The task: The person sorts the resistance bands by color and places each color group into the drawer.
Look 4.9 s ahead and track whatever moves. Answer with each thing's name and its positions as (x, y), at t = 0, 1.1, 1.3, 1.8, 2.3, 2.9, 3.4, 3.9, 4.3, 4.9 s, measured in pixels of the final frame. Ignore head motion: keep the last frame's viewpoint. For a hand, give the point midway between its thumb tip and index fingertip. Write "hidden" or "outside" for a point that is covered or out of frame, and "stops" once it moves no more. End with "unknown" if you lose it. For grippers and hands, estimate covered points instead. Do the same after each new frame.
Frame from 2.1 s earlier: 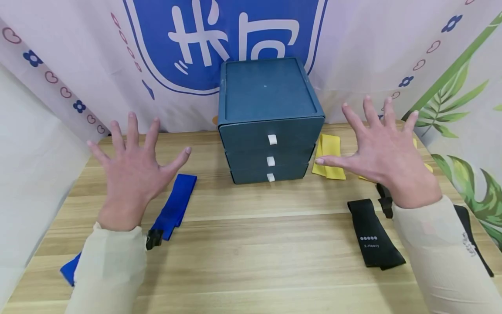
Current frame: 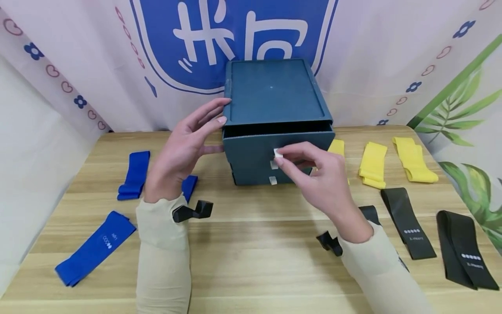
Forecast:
teal top drawer with white tab: (278, 147) (282, 170) stops
black resistance band: (371, 217) (371, 217) (371, 217) (375, 243) (372, 236) (369, 201) (399, 140) (312, 113) (260, 136) (250, 142)
right hand: (271, 158) (289, 212) (325, 214) (353, 211) (354, 210) (372, 187) (408, 113) (313, 88) (270, 112) (251, 126)

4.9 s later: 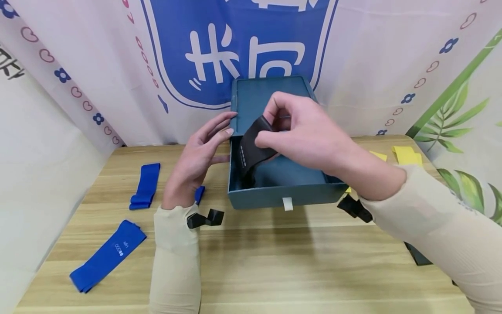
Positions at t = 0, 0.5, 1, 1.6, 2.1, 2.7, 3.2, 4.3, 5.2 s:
black resistance band: (255, 150) (265, 162) (268, 170) (272, 170) stops
black resistance band: (419, 255) (419, 255) (419, 255) (419, 255) (419, 255) (419, 255) (419, 255) (414, 231) (413, 234)
right hand: (255, 136) (277, 146) (282, 157) (288, 158) (295, 154) (358, 157) (381, 182) (391, 200) (390, 205)

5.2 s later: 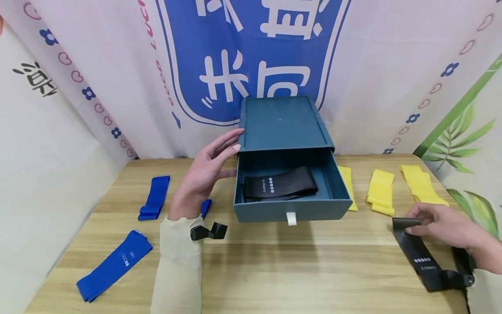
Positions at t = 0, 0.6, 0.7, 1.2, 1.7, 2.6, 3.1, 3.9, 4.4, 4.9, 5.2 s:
black resistance band: (417, 253) (404, 243) (402, 240) (389, 226) (382, 208) (363, 127) (292, 144) (265, 167) (273, 181) (280, 183) (282, 184)
right hand: (398, 225) (393, 216) (391, 214) (389, 208) (388, 194) (380, 104) (297, 120) (264, 151) (279, 158) (291, 166) (295, 167)

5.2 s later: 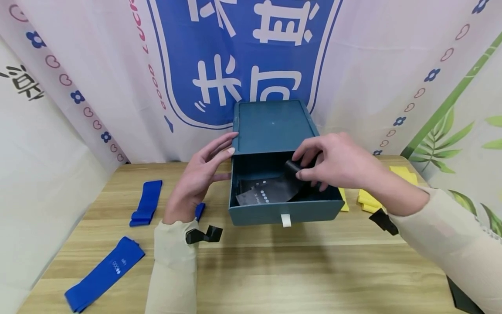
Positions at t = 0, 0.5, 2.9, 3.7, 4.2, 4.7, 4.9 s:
black resistance band: (463, 297) (463, 297) hidden hidden (400, 245) (393, 228) (394, 213)

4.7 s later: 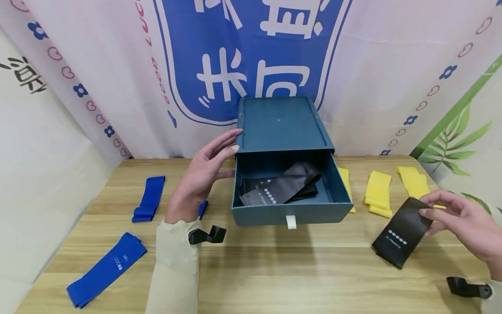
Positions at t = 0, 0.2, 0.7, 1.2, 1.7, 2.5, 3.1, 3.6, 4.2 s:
black resistance band: (402, 232) (404, 217) (393, 166) (359, 137) (287, 155) (276, 176) (281, 182) stops
right hand: (410, 209) (411, 198) (415, 141) (371, 108) (288, 125) (293, 161) (303, 170) (318, 195) (279, 228)

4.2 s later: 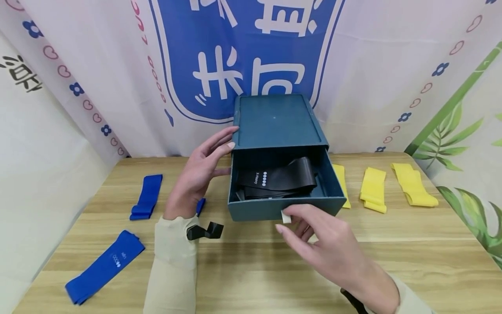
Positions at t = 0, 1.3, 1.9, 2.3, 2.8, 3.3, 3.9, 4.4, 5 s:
teal top drawer with white tab: (285, 192) (278, 161) stops
teal middle drawer with white tab: hidden (272, 184) (276, 184) (277, 187) (278, 192) (281, 201) (282, 206) stops
right hand: (274, 223) (268, 166) (269, 188) (269, 193) (271, 207) (275, 227) (277, 238) (333, 163) (328, 166)

